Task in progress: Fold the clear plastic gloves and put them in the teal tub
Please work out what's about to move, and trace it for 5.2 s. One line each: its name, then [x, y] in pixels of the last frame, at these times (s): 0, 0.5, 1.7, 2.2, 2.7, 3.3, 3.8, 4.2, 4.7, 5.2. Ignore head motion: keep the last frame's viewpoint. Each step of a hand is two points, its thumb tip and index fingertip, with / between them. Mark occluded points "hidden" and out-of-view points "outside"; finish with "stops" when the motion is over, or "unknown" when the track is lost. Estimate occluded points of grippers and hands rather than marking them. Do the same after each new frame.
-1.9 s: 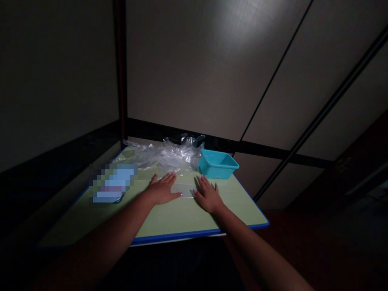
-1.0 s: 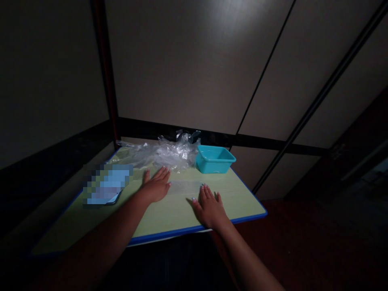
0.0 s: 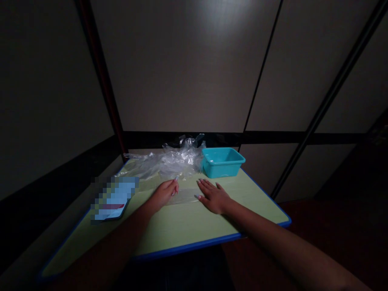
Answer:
clear plastic glove: [186, 195] [174, 191] [174, 199] [173, 200] [173, 197] [176, 196] [174, 200] [172, 198] [174, 200] [171, 198]
left hand: [179, 179]/[177, 192] [163, 162]/[165, 172] [164, 199]/[155, 201] [154, 209]/[150, 209] [167, 188]/[164, 190] [196, 218]/[189, 201] [170, 218]/[167, 204] [158, 210]/[151, 202] [164, 174]/[158, 182] [164, 179]/[158, 186]
right hand: [197, 195]/[198, 181] [180, 196]/[178, 180] [179, 222]/[167, 204] [178, 221]/[168, 201] [175, 219]/[171, 190] [182, 218]/[180, 188] [179, 220]/[179, 187] [179, 222]/[178, 188] [181, 216]/[177, 188] unknown

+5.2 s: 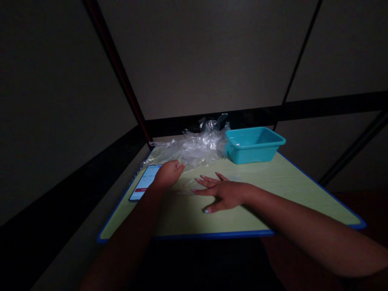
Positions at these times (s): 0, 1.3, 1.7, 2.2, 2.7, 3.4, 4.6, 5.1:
clear plastic glove: [194, 184] [206, 179] [205, 179] [202, 183] [205, 181] [204, 180] [203, 181] [199, 183]
left hand: [185, 165]/[180, 172] [191, 166]/[189, 174] [188, 165]/[185, 174] [180, 195]/[174, 191] [184, 186]/[174, 186] [185, 170]/[180, 173] [183, 180]/[182, 181] [183, 179]/[182, 181]

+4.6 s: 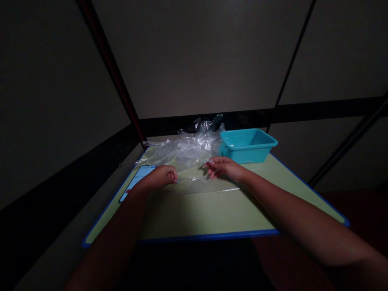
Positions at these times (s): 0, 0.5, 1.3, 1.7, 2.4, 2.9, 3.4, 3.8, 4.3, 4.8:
clear plastic glove: [196, 182] [193, 184] [188, 184] [189, 184] [189, 185] [189, 184] [189, 185] [188, 186] [189, 186] [192, 184]
left hand: [177, 181]/[175, 181] [177, 180]/[176, 181] [177, 178]/[174, 177] [178, 180]/[176, 179] [179, 181]/[179, 177] [180, 179]/[178, 178] [178, 183]/[178, 182] [174, 184]/[178, 185] [171, 186]/[176, 187] [195, 176]/[195, 166]
right hand: [208, 163]/[206, 167] [198, 187]/[190, 177] [194, 203]/[186, 184] unknown

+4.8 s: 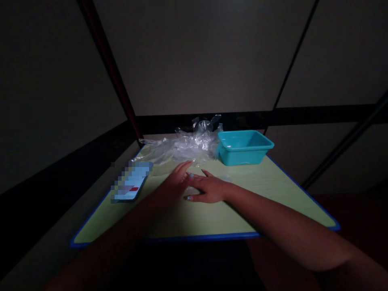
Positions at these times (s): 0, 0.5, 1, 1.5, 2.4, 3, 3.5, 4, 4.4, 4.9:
clear plastic glove: [189, 184] [187, 187] [184, 187] [185, 188] [184, 187] [184, 187] [198, 185] stops
left hand: [192, 176]/[192, 165] [187, 197]/[181, 183] [178, 194]/[168, 179] [178, 193]/[176, 182] [183, 194]/[175, 180] [185, 198]/[181, 183] stops

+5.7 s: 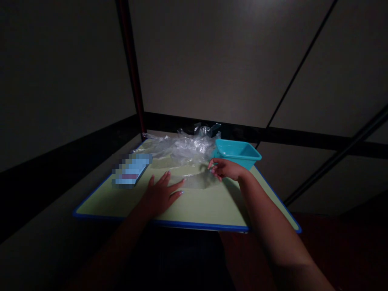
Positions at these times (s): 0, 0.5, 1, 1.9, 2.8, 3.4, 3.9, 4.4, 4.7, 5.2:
clear plastic glove: [193, 181] [192, 179] [190, 178] [181, 175] [170, 177] [171, 179] [170, 178] [166, 179] [167, 180] [172, 181]
left hand: [180, 193]/[184, 181] [181, 193]/[185, 182] [182, 193]/[185, 184] [183, 194]/[186, 185] [184, 194]/[186, 185] [181, 191]/[184, 185] [177, 190]/[180, 187] [154, 171]/[161, 174] [149, 170]/[160, 170] [167, 189]/[172, 178]
right hand: [214, 176]/[210, 168] [210, 169]/[210, 162] [202, 163]/[201, 156] [176, 159]/[177, 153] [162, 165]/[166, 164] [184, 187]/[180, 171] [178, 191]/[176, 175] [177, 192]/[172, 179] [175, 193]/[171, 181] [175, 195]/[172, 177]

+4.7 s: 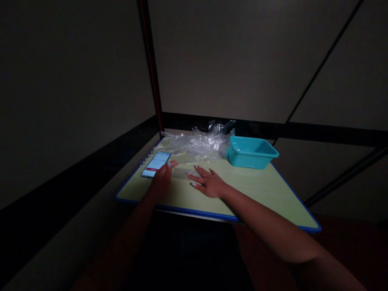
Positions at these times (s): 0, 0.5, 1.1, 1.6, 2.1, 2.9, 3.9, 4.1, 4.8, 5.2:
clear plastic glove: [185, 174] [189, 175] [193, 174] [195, 174] [202, 172] [198, 171] [200, 173] [197, 173] [200, 172] [202, 173]
left hand: [171, 165]/[179, 165] [185, 181]/[189, 173] [187, 181]/[188, 172] [192, 182]/[193, 172] [199, 171]/[202, 163] [195, 168]/[197, 158] [193, 171]/[196, 162] [189, 158]/[192, 152] [198, 159]/[195, 176] [198, 158]/[196, 175]
right hand: [193, 185]/[188, 175] [193, 187]/[190, 171] [199, 195]/[195, 177] [198, 190]/[196, 172] [208, 178]/[203, 166] [205, 175]/[204, 163] [200, 184]/[209, 168] [203, 176]/[208, 161] [194, 189]/[193, 170] [199, 194]/[198, 175]

